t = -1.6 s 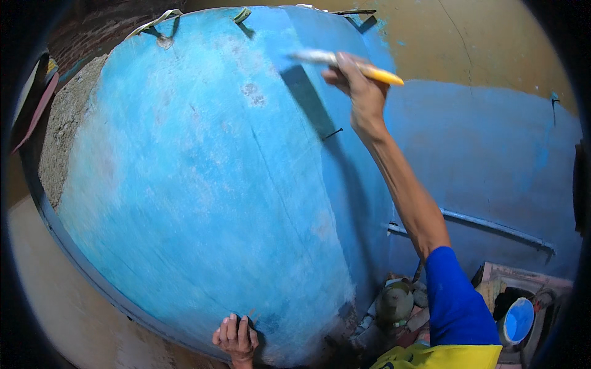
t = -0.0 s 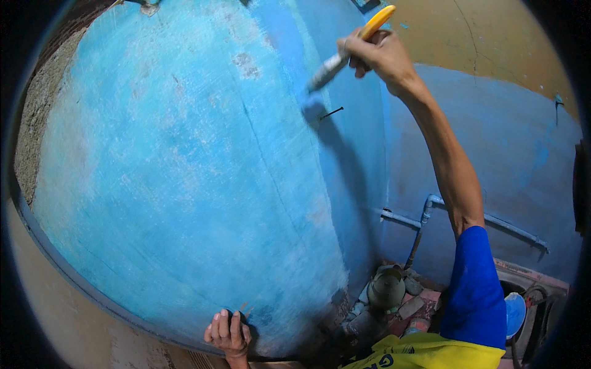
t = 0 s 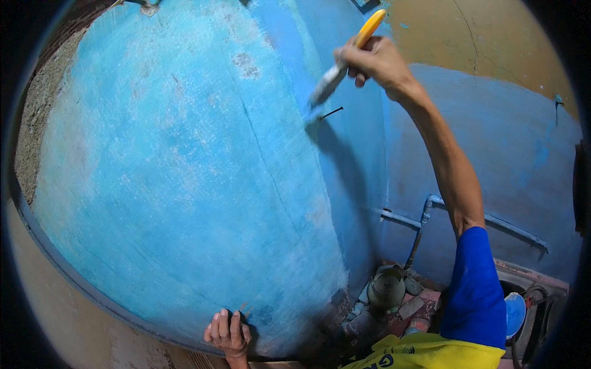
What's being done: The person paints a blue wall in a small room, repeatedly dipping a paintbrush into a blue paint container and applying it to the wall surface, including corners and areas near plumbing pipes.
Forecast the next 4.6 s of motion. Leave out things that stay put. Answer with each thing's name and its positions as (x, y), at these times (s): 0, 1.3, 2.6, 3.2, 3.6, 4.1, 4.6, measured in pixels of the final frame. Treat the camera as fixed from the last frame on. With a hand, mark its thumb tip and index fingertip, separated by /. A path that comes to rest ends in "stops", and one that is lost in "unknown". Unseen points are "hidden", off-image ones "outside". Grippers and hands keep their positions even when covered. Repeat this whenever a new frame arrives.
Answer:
paintbrush with yellow handle: (344, 63) outside (308, 0) outside outside outside outside
left hand: (240, 325)/(234, 315) (243, 326)/(236, 314) (243, 324)/(233, 315) (243, 324)/(234, 315) (242, 323)/(233, 316) (245, 325)/(235, 319) (154, 243)/(155, 230)
right hand: (337, 54)/(340, 61) outside outside outside outside outside outside

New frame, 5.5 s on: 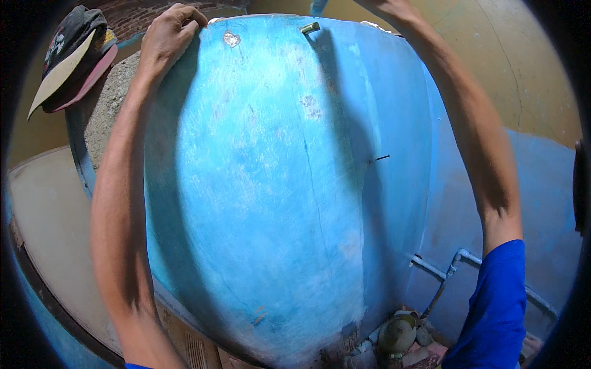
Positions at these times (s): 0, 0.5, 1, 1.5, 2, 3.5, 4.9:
paintbrush with yellow handle: (319, 6) (309, 4) (306, 5) (297, 10) (290, 7) (345, 74) (329, 12)
left hand: (195, 19)/(202, 15) (208, 17)/(200, 17) (198, 19)/(195, 19) (202, 19)/(199, 15) (204, 19)/(203, 11) (199, 18)/(200, 14) (204, 16)/(199, 13)
right hand: outside outside outside outside outside (343, 78)/(331, 61) outside

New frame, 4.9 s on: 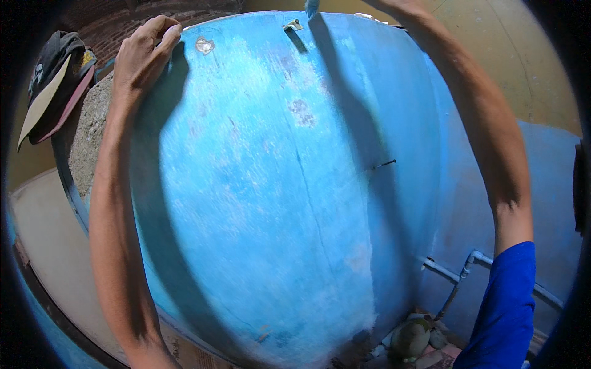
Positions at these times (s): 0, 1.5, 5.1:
paintbrush with yellow handle: (313, 6) (382, 15) (436, 226)
right hand: outside (401, 17)/(397, 14) (436, 219)/(436, 219)

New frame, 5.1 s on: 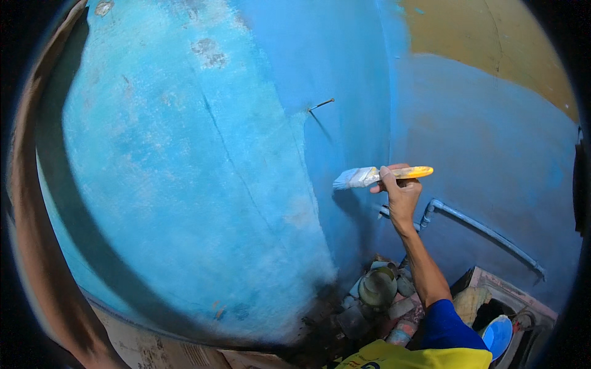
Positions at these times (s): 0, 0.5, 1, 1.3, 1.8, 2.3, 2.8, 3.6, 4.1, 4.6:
paintbrush with yellow handle: (382, 174) (345, 52) (353, 137) outside (285, 14) outside outside outside outside (286, 28)
right hand: (381, 166)/(381, 167) (334, 57)/(336, 55) (342, 132)/(346, 139) outside (267, 14)/(275, 10) outside outside outside outside (272, 30)/(286, 44)

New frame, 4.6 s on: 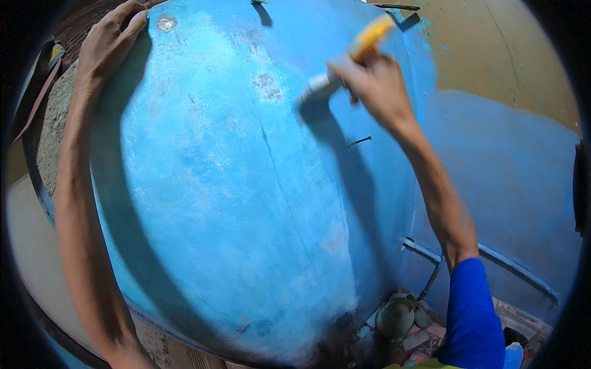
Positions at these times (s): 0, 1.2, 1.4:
paintbrush with yellow handle: (344, 65) (377, 126) (385, 252)
right hand: (334, 66)/(342, 78) (379, 131)/(379, 125) (383, 258)/(384, 254)

